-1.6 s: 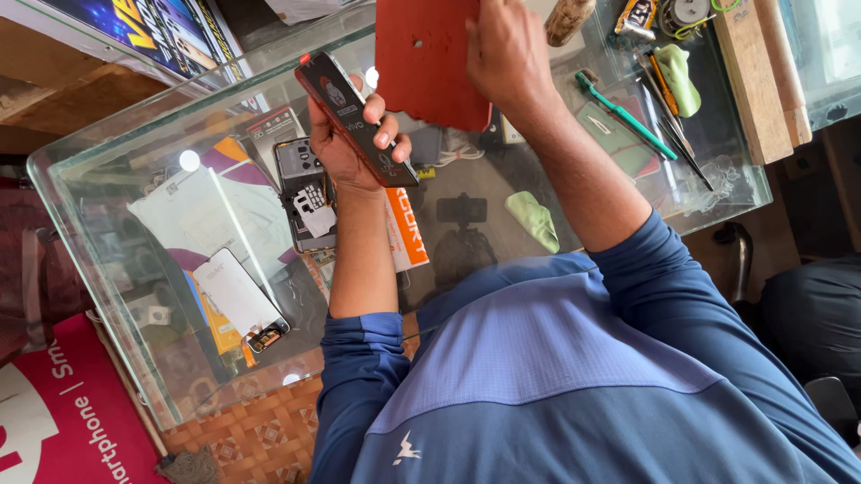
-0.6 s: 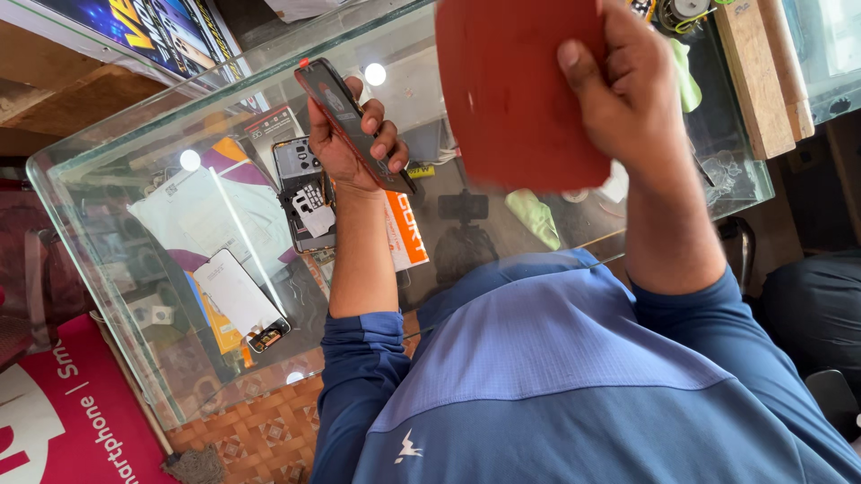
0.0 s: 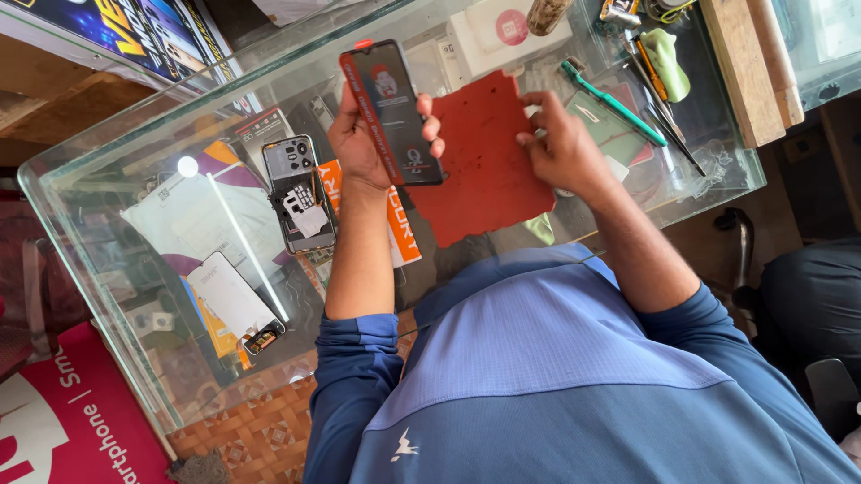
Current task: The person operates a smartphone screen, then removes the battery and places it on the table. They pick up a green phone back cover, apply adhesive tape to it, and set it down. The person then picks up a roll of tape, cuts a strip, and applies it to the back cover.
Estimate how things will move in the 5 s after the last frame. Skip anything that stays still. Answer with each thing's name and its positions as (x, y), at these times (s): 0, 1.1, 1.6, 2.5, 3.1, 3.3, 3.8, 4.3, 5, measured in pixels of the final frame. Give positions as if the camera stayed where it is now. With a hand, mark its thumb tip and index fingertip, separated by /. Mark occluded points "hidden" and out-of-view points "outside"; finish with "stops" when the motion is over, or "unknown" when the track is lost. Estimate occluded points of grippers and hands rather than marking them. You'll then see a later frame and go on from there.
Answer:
smartphone with red-striped screen film: (391, 113) (458, 124) (452, 118) (481, 147) (483, 148) (471, 129) (458, 111) stops
left hand: (347, 85)/(396, 74) (420, 92)/(477, 90) (410, 87)/(472, 85) (456, 101)/(507, 129) (463, 103)/(509, 128) (431, 87)/(501, 103) (414, 79)/(483, 80) (406, 80)/(447, 73) (463, 103)/(460, 82)
right hand: (522, 136)/(525, 99) (500, 133)/(496, 74) (502, 145)/(499, 108) (512, 101)/(507, 88) (541, 94)/(520, 95) (523, 99)/(508, 83) (508, 109)/(500, 90) (497, 114)/(493, 90) (487, 110)/(497, 90)

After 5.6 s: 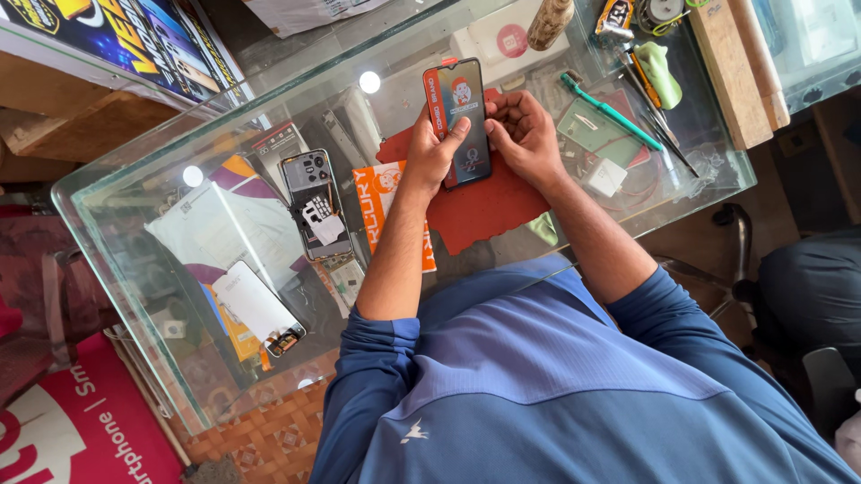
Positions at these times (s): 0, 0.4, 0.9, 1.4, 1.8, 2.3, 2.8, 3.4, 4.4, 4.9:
left hand: (466, 120)/(461, 97) (409, 105)/(467, 100) (402, 111)/(435, 96) (412, 115)/(443, 101) (411, 114)/(474, 108) (411, 113)/(452, 100) (417, 119)/(447, 104) (414, 115)/(451, 102) (416, 112)/(449, 97) (410, 106)/(453, 86)
right hand: (488, 123)/(494, 106) (489, 127)/(488, 106) (456, 214)/(493, 105) (457, 208)/(493, 106) (458, 208)/(491, 108) (465, 203)/(496, 107) (477, 185)/(498, 108) (488, 173)/(498, 111) (492, 170)/(500, 111) (497, 157)/(509, 106)

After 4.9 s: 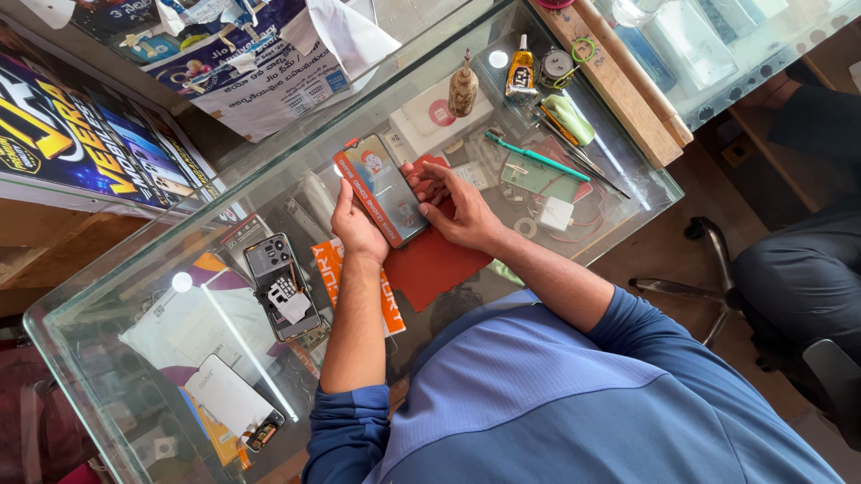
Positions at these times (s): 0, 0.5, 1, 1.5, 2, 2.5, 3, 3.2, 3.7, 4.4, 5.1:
left hand: (339, 178)/(376, 155) (346, 177)/(390, 165) (349, 179)/(397, 171) (348, 179)/(393, 171) (347, 177)/(402, 168) (355, 179)/(390, 165) (358, 178)/(407, 169) (359, 178)/(406, 169) (352, 177)/(397, 168) (334, 176)/(384, 156) (342, 175)/(384, 156)
right hand: (424, 207)/(423, 163) (425, 209)/(422, 170) (425, 207)/(422, 169) (424, 207)/(420, 172) (417, 221)/(417, 168) (407, 228)/(398, 174) (412, 220)/(407, 163) (406, 213)/(405, 150) (422, 215)/(409, 180) (412, 218)/(392, 192) (412, 217)/(391, 190)

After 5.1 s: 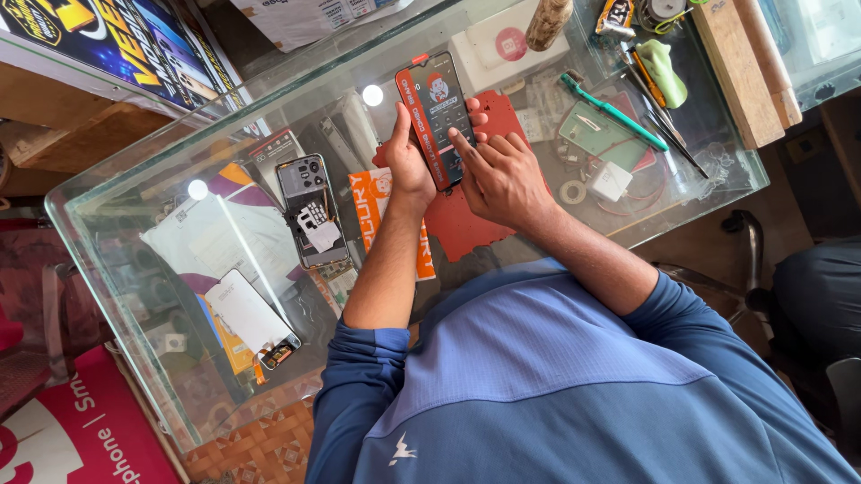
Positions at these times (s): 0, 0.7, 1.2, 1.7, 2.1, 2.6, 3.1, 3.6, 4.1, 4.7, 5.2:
right hand: (466, 164)/(450, 129) (481, 167)/(467, 153) (471, 175)/(464, 125) (467, 178)/(454, 129) (482, 173)/(467, 133) (481, 174)/(461, 138) (487, 173)/(473, 136) (466, 178)/(450, 129) (484, 165)/(482, 114) (491, 162)/(480, 130) (490, 163)/(479, 131)

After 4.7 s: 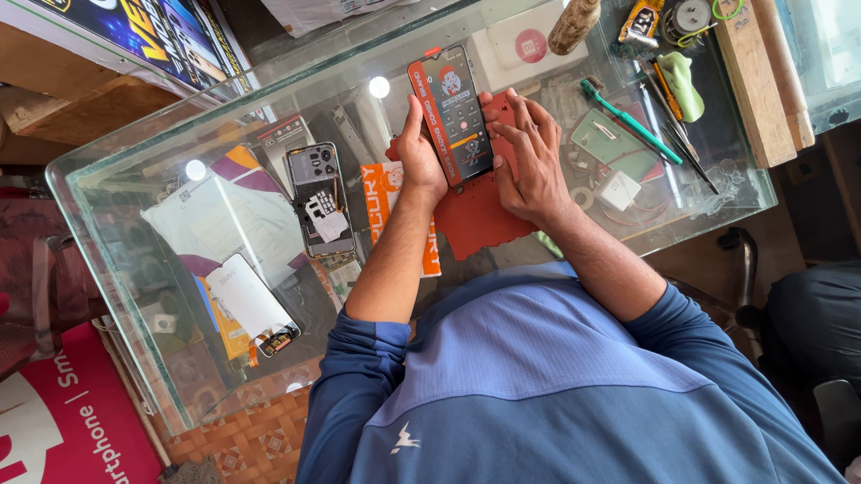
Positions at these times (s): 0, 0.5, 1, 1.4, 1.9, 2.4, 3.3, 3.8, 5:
right hand: (504, 159)/(497, 126) (504, 160)/(496, 127) (502, 165)/(489, 133) (502, 163)/(485, 134) (503, 163)/(484, 134) (507, 158)/(492, 125) (504, 158)/(496, 124) (487, 171)/(480, 127) (496, 159)/(481, 135)

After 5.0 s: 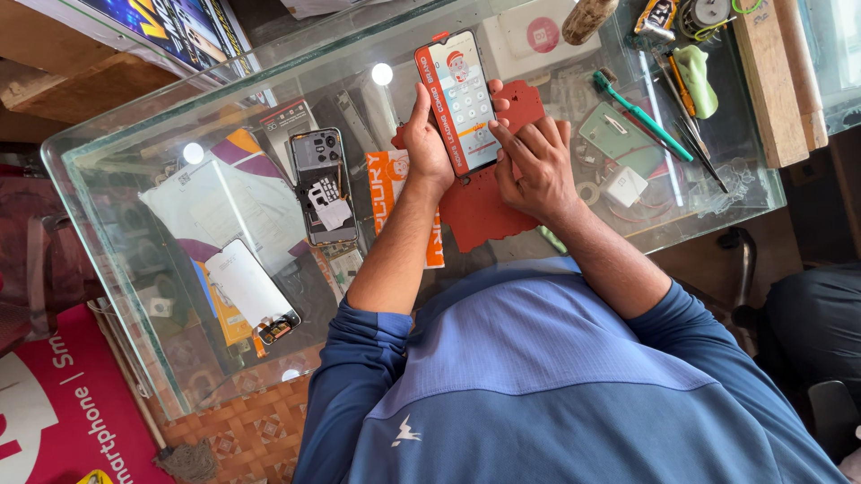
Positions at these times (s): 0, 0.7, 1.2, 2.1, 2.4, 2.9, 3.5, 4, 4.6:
smartphone with red-striped screen film: (459, 104) (460, 103) (456, 98) (439, 99) (436, 97) stops
left hand: (415, 81)/(475, 67) (415, 83)/(476, 69) (411, 86)/(471, 69) (386, 93)/(439, 61) stops
right hand: (506, 150)/(492, 125) (513, 151)/(504, 111) (477, 181)/(461, 143) (486, 184)/(473, 152) (488, 181)/(477, 154) (489, 178)/(476, 144) (488, 172)/(478, 136) (484, 177)/(475, 164) (490, 176)/(479, 146)

